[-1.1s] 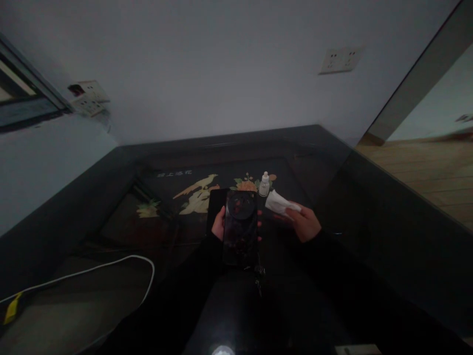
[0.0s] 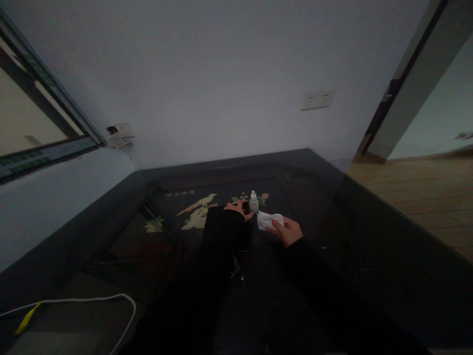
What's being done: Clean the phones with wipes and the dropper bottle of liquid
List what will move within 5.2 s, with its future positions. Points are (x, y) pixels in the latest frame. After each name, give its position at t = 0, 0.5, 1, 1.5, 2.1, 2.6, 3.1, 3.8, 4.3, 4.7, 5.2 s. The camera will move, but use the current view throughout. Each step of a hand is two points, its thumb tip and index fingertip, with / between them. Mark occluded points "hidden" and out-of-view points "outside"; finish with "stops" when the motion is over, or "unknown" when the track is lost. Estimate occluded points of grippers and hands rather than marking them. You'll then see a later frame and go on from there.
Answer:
dark blue smartphone: (214, 212) (214, 212) (214, 222) (205, 215) (211, 225) (215, 233) (218, 231) (217, 234) (219, 229) (212, 223) (212, 230)
white wipe: (270, 221) (268, 221) (266, 222) (266, 223) (262, 220) (230, 232) (219, 265) (229, 234) (218, 264) (219, 261) (239, 226)
left hand: (254, 214)/(241, 203) (216, 214)/(208, 211) (223, 225)/(210, 216) (209, 217)/(213, 211) (210, 226)/(223, 218) (217, 226)/(231, 224) (214, 229)/(229, 225) (217, 231)/(233, 224) (214, 230)/(230, 223) (211, 228)/(225, 219) (215, 234)/(229, 222)
right hand: (270, 220)/(271, 218) (270, 220)/(271, 218) (268, 220)/(269, 219) (268, 220)/(269, 221) (263, 221)/(262, 220) (235, 249)/(223, 239) (230, 276)/(218, 265) (235, 251)/(225, 241) (228, 277)/(215, 265) (229, 279)/(216, 268) (246, 244)/(234, 233)

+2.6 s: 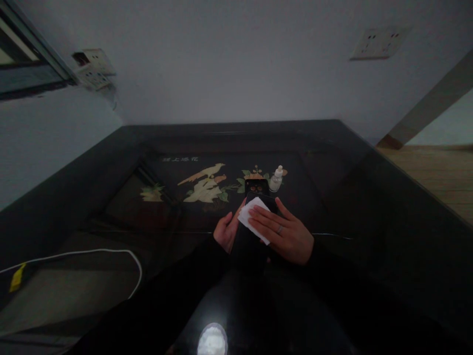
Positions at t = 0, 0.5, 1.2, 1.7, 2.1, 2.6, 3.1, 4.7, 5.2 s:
dark blue smartphone: (253, 234) (254, 228) (260, 237) (267, 229) (264, 222) (259, 234) (263, 234) hidden (273, 240)
white wipe: (253, 218) (238, 255) (252, 221) (238, 255) (239, 252) (266, 212) (264, 211) (242, 238) (257, 205)
left hand: (234, 207)/(248, 205) (229, 210)/(244, 204) (235, 214)/(251, 205) (230, 213)/(247, 203) (228, 210)/(241, 198) (234, 218)/(247, 202) (239, 218)/(250, 201) unknown
right hand: (260, 240)/(246, 227) (252, 270)/(237, 256) (260, 242)/(246, 228) (251, 272)/(234, 256) (254, 277)/(237, 262) (274, 236)/(261, 221) (272, 235)/(258, 220) (253, 253)/(239, 236) (263, 233)/(249, 218)

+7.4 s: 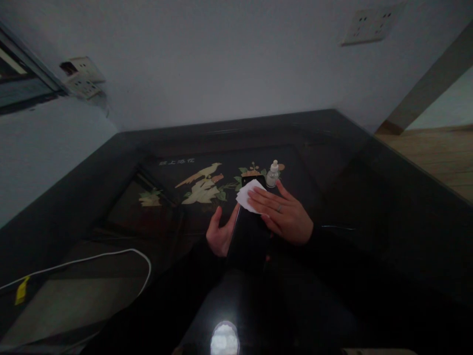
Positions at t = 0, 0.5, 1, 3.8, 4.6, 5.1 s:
dark blue smartphone: (251, 231) (249, 233) (248, 233) hidden (237, 221) (240, 224)
white wipe: (251, 196) (255, 201) (258, 197) (235, 224) (242, 253) (250, 218)
right hand: (261, 221)/(245, 208) (266, 223)/(250, 210) (272, 214)/(257, 201) (247, 246)/(230, 230) (256, 278)/(241, 265) (266, 244)/(248, 233)

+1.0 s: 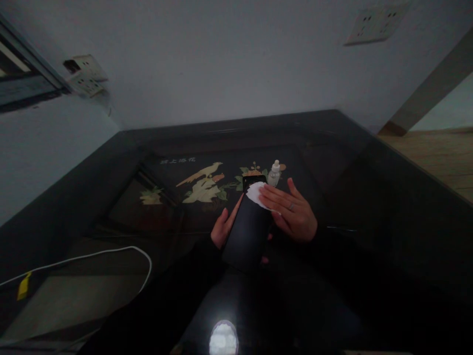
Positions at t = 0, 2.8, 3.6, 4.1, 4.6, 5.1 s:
dark blue smartphone: (249, 231) hidden (239, 220) (241, 222) (244, 226) (242, 221)
white wipe: (259, 195) (237, 222) (243, 251) (252, 216) (253, 212) (244, 240)
right hand: (274, 212)/(259, 199) (248, 243)/(232, 227) (257, 275)/(242, 262) (268, 242)/(250, 231) (271, 231)/(253, 219) (265, 258)/(246, 245)

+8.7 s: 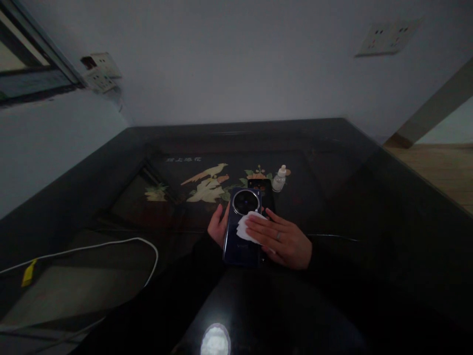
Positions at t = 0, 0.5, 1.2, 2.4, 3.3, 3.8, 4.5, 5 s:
dark blue smartphone: (244, 227) (252, 228) hidden (244, 223) (244, 225) (238, 220) stops
white wipe: (250, 227) (237, 225) (251, 228) (249, 226) (242, 252) (248, 244) (253, 241) (254, 243)
left hand: (225, 203)/(244, 197) (221, 207)/(251, 205) unknown
right hand: (262, 248)/(246, 233) (247, 248)/(233, 229) (262, 249)/(248, 236) (258, 245)/(244, 233) (256, 269)/(239, 257) (264, 259)/(246, 250) (258, 262)/(249, 237) (259, 257)/(250, 230)

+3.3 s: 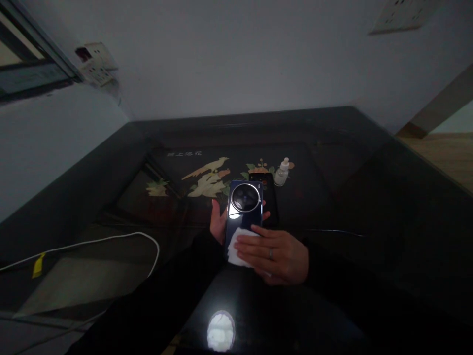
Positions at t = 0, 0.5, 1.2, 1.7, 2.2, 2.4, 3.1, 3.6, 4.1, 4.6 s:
dark blue smartphone: (245, 220) (239, 214) (237, 211) (238, 213) (239, 214) (242, 215) (239, 215) (242, 220) (245, 219) (245, 218)
white wipe: (242, 248) (248, 240) (254, 236) (255, 239) (251, 232) (252, 222) (249, 231) (262, 210) (244, 229) (226, 231)
right hand: (257, 265)/(239, 253) (264, 255)/(247, 245) (259, 258)/(250, 232) (260, 252)/(250, 225) (262, 242)/(245, 235) (266, 234)/(249, 224) (262, 242)/(245, 234) (269, 224)/(254, 212) (255, 240)/(239, 229) (233, 251)/(220, 236)

